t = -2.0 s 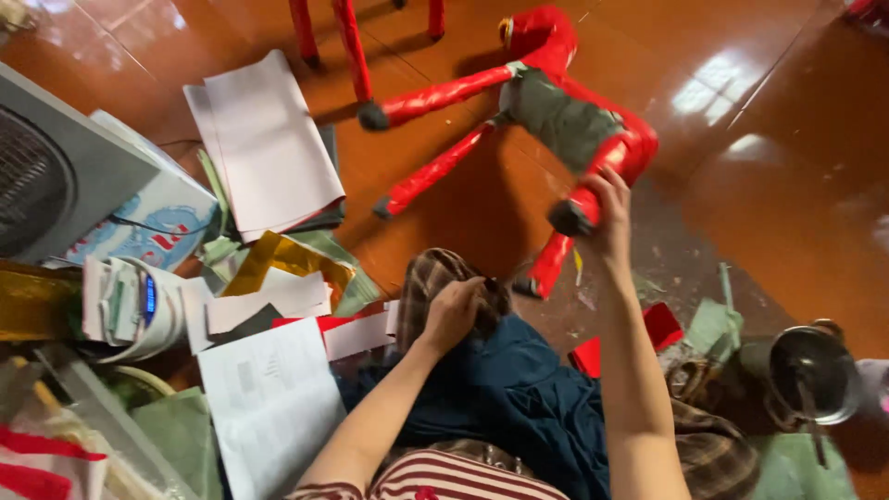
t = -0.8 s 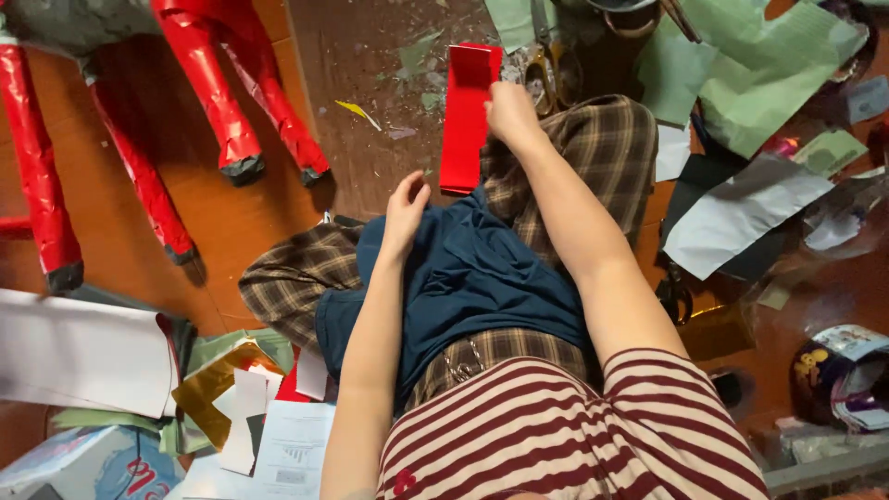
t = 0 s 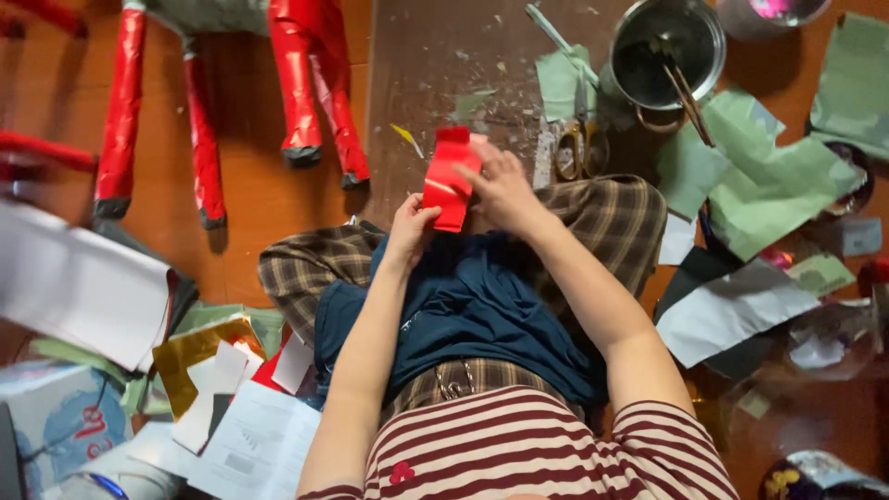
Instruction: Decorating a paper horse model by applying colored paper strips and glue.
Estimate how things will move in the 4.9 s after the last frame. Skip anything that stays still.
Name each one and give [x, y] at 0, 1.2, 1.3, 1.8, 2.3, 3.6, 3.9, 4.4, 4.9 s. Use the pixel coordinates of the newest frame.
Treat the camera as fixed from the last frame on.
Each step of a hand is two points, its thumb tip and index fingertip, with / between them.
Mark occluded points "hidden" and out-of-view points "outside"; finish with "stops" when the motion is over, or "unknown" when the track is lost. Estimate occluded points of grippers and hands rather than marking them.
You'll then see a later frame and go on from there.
stack of red-and-white paper strips: [449, 181] [392, 255] [395, 266] [375, 284] [230, 285] [267, 326] stops
red-and-white paper strip: hidden hidden hidden [441, 209] [458, 178] [423, 227] [434, 200] [420, 202] [418, 183]
gold-handled scissors: [578, 136] [578, 136] [578, 136] [578, 136] [578, 136] [578, 136] [578, 136] [592, 122] [517, 193]
left hand: [440, 206]/[438, 197] [410, 218]/[425, 211] [408, 218]/[426, 213] [382, 221]/[404, 215] [236, 280]/[241, 274] [409, 238]/[415, 214] [409, 213]/[406, 200] [405, 220]/[392, 196] [405, 193]/[408, 162]
right hand: [479, 202]/[461, 162] [420, 210]/[429, 214] [422, 211]/[429, 219] [445, 191]/[445, 197] [468, 171]/[467, 156] [435, 234]/[414, 221] [561, 148]/[558, 136] [580, 155]/[609, 106] [514, 196]/[512, 182]

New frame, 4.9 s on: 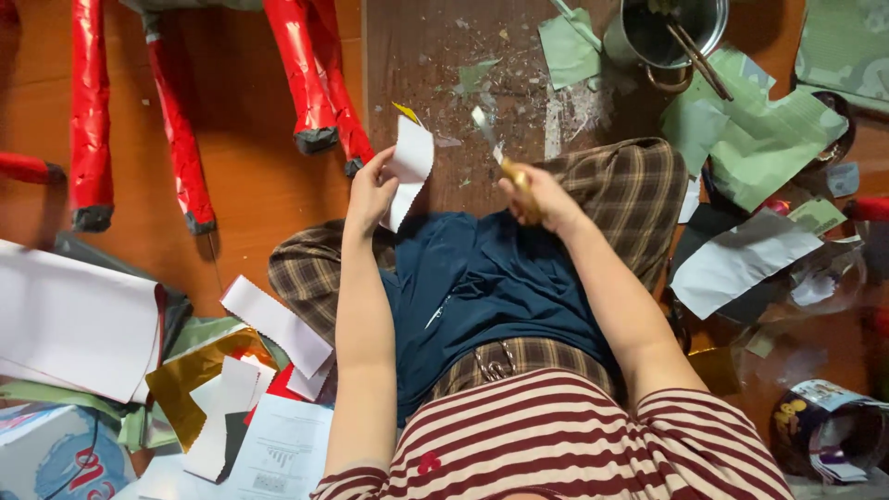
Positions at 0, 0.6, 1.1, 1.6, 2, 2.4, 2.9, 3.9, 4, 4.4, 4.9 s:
red-and-white paper strip: [408, 169] [417, 157] [428, 161] [428, 166] [420, 182] [416, 183] [417, 178] [426, 185] [421, 196] [411, 186] [454, 181]
gold-handled scissors: [510, 172] [490, 188] [488, 181] [487, 184] [485, 188] [473, 203] [476, 207] [470, 204] [468, 200] [529, 133] [542, 164]
left hand: [396, 181]/[395, 149] [402, 184]/[395, 139] [398, 193]/[407, 151] [400, 194]/[410, 152] [399, 192]/[407, 157] [417, 168]/[414, 162] [414, 165]/[414, 162] [426, 172]/[425, 173] [426, 172]/[426, 174] [394, 155]/[399, 152] [441, 197]/[441, 171]
right hand: [509, 175]/[504, 160] [499, 186]/[464, 185] [484, 189]/[468, 173] [479, 197]/[469, 176] [477, 202]/[472, 187] [462, 223]/[461, 187] [461, 222]/[460, 190] [458, 221]/[461, 194] [459, 218]/[460, 192] [513, 157]/[536, 123] [476, 168]/[471, 165]

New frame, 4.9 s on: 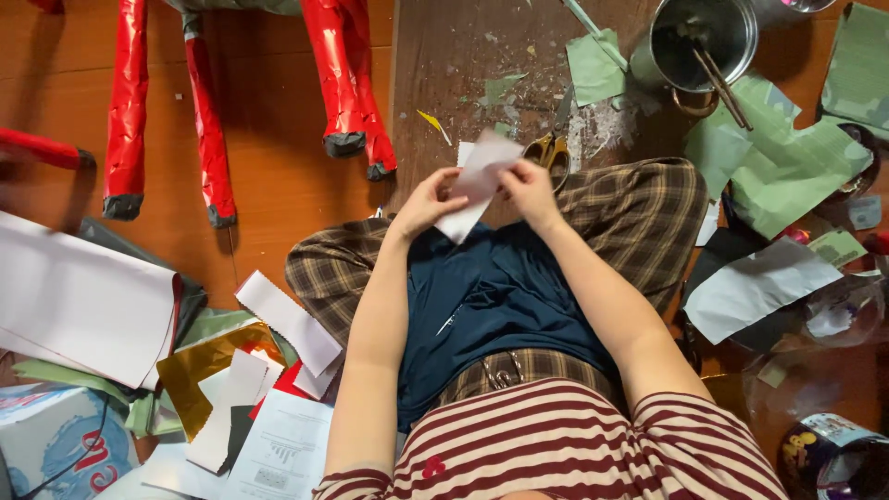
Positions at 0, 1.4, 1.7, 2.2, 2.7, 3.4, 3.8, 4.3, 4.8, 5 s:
red-and-white paper strip: [478, 185] [539, 158] stops
small red-and-white paper square: [465, 151] [445, 188] [443, 177] [434, 173] [420, 169] [411, 164] [431, 171] [414, 159] [431, 171] [431, 168]
wooden glue brush: [718, 83] [718, 83] [721, 75] [680, 63] [463, 194] [467, 187] [470, 185] [466, 199] [473, 182] [458, 193]
left hand: [463, 200]/[465, 174] [429, 180]/[437, 170] [433, 180]/[441, 170] [423, 167]/[428, 160] [429, 176]/[426, 151] [422, 172]/[418, 142] [432, 180]/[431, 151] [422, 170]/[415, 141] [430, 176]/[430, 150] [431, 178]/[432, 152]
right hand: [500, 173]/[495, 170] [583, 122]/[581, 117] [736, 95]/[731, 94] [679, 123]/[675, 106] [513, 220]/[505, 205] [518, 223]/[508, 204] [518, 217]/[505, 203] [515, 227]/[507, 214] [516, 212]/[511, 203] [507, 219]/[501, 209]

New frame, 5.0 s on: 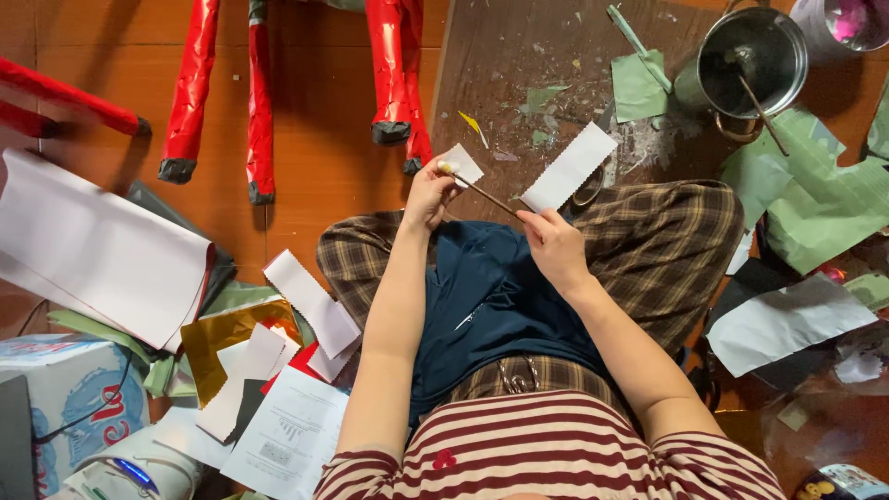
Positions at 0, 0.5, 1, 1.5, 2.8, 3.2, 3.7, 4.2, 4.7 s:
red paper horse model: [389, 35] [389, 35] [389, 35] [389, 35] [291, 43] [325, 42] [368, 36] [352, 28] [351, 29]
small red-and-white paper square: [460, 165] [466, 174] [490, 196] [492, 205] [536, 92] [346, 67] [326, 49] [305, 38] hidden
wooden glue brush: [483, 192] [749, 84] [754, 74] stops
left hand: [455, 178]/[458, 152] [461, 183]/[465, 159] [477, 194]/[488, 178] [488, 206]/[497, 190] [437, 187]/[431, 146] [347, 110]/[351, 106] [353, 107]/[355, 102] [346, 102]/[347, 95] [347, 100]/[350, 93]
right hand: [529, 222]/[523, 212] [743, 145]/[747, 130] [522, 211]/[514, 204] [505, 224]/[498, 216] [549, 74]/[543, 75] [337, 39]/[344, 36] [319, 25]/[331, 21] [302, 20]/[295, 6] [307, 47]/[284, 26]

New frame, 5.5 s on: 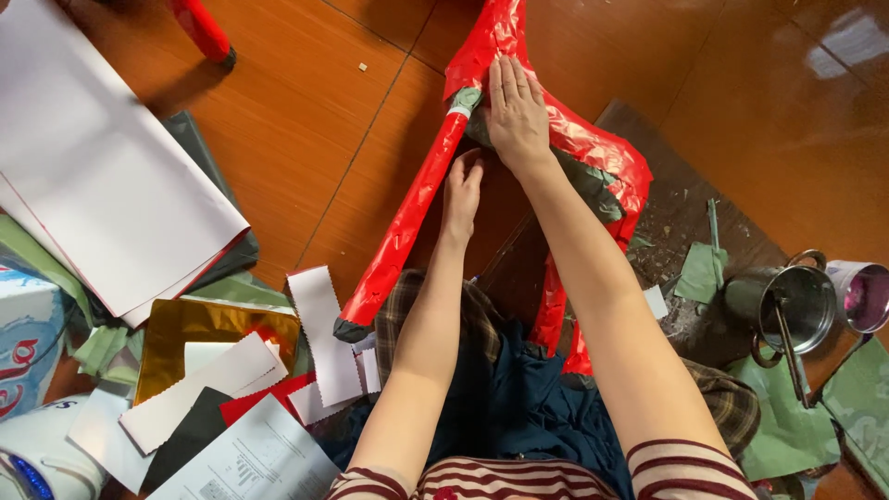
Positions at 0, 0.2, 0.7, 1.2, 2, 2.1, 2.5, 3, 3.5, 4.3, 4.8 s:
red paper horse model: [563, 142] [567, 144] [572, 153] [563, 148] [635, 229] stops
red-and-white paper strip: [654, 301] [654, 301] [654, 301] [654, 301] [654, 301] [632, 330] [622, 322] [581, 295] [555, 278] [542, 274] [539, 274]
wooden glue brush: [789, 350] [789, 350] [789, 350] [789, 350] [789, 350] [789, 350] [789, 350] [768, 345] [752, 341] [737, 329] [739, 332]
left hand: [478, 163]/[479, 149] [477, 162]/[477, 151] [481, 163]/[481, 151] [472, 160]/[471, 148] [527, 287]/[529, 285] [534, 295]/[536, 292] [526, 295]/[526, 291] [527, 292]/[531, 294] [527, 286]/[528, 287] [528, 281]/[536, 274] [528, 283]/[532, 276]
right hand: [484, 108]/[496, 60] [487, 116]/[506, 51] [501, 110]/[506, 73] [609, 192]/[646, 152] [562, 322]/[586, 307] [562, 337]/[587, 322] [573, 330]/[585, 317] [553, 339]/[565, 322] [730, 340]/[728, 338] [689, 324]/[688, 321] [699, 344]/[693, 334]

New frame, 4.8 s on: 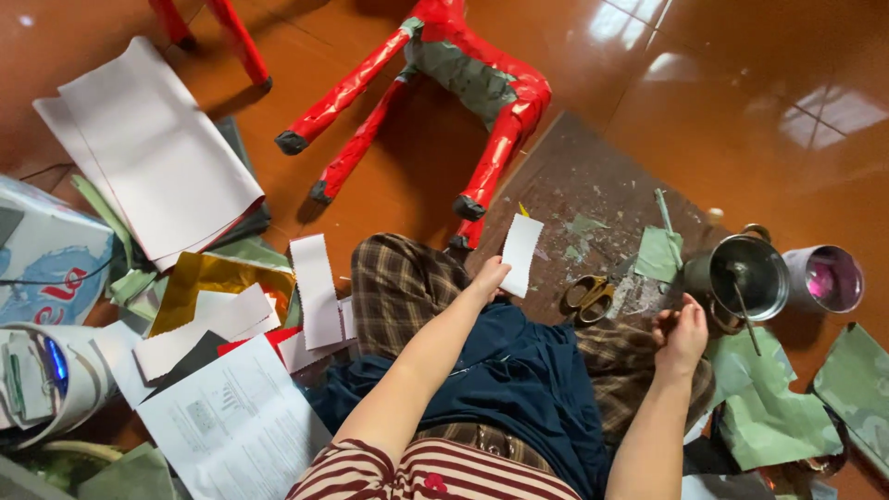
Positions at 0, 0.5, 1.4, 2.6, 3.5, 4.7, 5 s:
red-and-white paper strip: [520, 254] [525, 254] [521, 248] [516, 247] [516, 247] [531, 263] [551, 257]
wooden glue brush: [699, 257] [545, 273] [552, 270] [567, 241] [564, 286] [736, 271] [736, 271]
left hand: [512, 266]/[517, 261] [518, 266]/[524, 263] [510, 261]/[518, 266] [504, 260]/[511, 265] [503, 262]/[509, 265] [511, 229]/[516, 229] [510, 139]/[506, 110]
right hand: [686, 299]/[680, 292] [569, 303]/[563, 291] [560, 319]/[559, 304] [559, 291]/[561, 266] [563, 337]/[554, 313] [562, 279]/[559, 270] [583, 261]/[584, 255]

